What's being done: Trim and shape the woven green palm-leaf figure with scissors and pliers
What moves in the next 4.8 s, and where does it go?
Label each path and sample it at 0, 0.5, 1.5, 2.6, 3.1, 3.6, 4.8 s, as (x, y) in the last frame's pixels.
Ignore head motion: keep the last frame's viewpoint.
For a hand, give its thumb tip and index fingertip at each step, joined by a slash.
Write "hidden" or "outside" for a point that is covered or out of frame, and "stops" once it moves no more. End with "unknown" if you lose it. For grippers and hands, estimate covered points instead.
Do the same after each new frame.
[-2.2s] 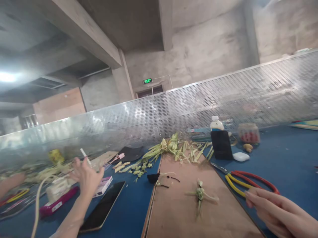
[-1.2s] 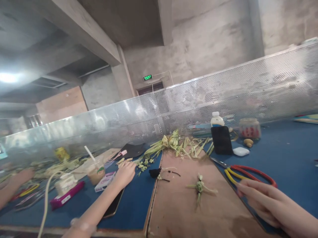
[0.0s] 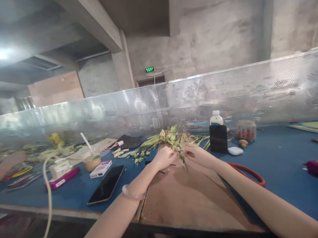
woven green palm-leaf figure: (181, 153) (179, 151) (181, 154) (182, 149) (174, 146) (170, 145) (164, 143)
scissors with yellow and red handles: (238, 171) (238, 171) (238, 171) (238, 171) (238, 171) (231, 173) (189, 154)
left hand: (178, 154)/(175, 160) (179, 150)/(179, 150) (183, 157)/(183, 153) (182, 153)/(182, 148) (174, 145)/(175, 145) (171, 144)/(171, 142) (163, 141)/(164, 141)
right hand: (188, 155)/(186, 158) (184, 152)/(183, 154) (185, 149)/(186, 153) (186, 148)/(190, 154) (206, 151)/(210, 150) (237, 175)/(239, 170) (184, 154)/(185, 154)

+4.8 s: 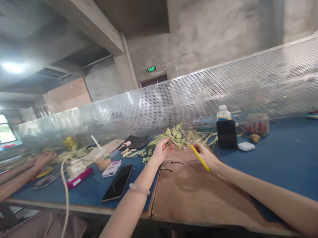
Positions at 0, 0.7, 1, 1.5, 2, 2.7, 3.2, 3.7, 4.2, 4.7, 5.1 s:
woven green palm-leaf figure: (169, 141) (176, 143) (175, 142) (177, 143) (178, 144) (179, 144) (179, 144) (179, 145) (178, 144) (175, 143) (172, 144)
scissors with yellow and red handles: (195, 151) (195, 153) (195, 153) (195, 157) (195, 158) (206, 154) (197, 160) (197, 161) (197, 163) stops
left hand: (168, 139)/(170, 139) (174, 142)/(175, 141) (175, 142)/(176, 142) (176, 143)/(178, 142) (178, 143)/(179, 142) unknown
right hand: (190, 151)/(192, 151) (190, 153)/(193, 154) (190, 153)/(193, 154) (190, 153)/(193, 154) (189, 153)/(194, 154) (189, 153)/(193, 153) (190, 154)/(194, 155) (191, 155)/(195, 156) (190, 155)/(194, 157) stops

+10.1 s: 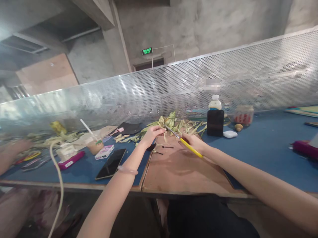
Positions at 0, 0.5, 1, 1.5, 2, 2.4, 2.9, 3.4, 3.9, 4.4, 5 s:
woven green palm-leaf figure: (163, 130) (163, 133) (160, 125) (158, 124) (158, 124) (161, 124) stops
left hand: (165, 131)/(165, 132) (164, 133)/(164, 134) (158, 125)/(159, 123) (156, 123)/(156, 122) (154, 121)/(156, 120) (159, 125)/(161, 123) (163, 127)/(161, 128) stops
right hand: (180, 143)/(184, 143) (181, 144)/(184, 144) (181, 135)/(184, 136) (176, 141)/(180, 142) (176, 141)/(176, 144) (176, 143)/(177, 144) stops

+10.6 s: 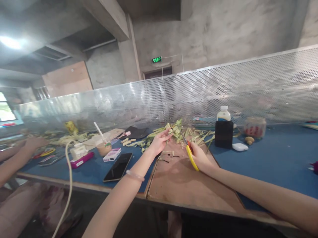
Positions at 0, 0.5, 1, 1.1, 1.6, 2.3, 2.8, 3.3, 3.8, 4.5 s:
left hand: (171, 136)/(170, 129) (170, 136)/(169, 128) (172, 137)/(171, 129) (171, 137)/(170, 129) (170, 138)/(169, 130) (170, 138)/(169, 130) (168, 139)/(168, 131) (167, 139)/(166, 131) (169, 138)/(168, 131) (170, 138)/(165, 132)

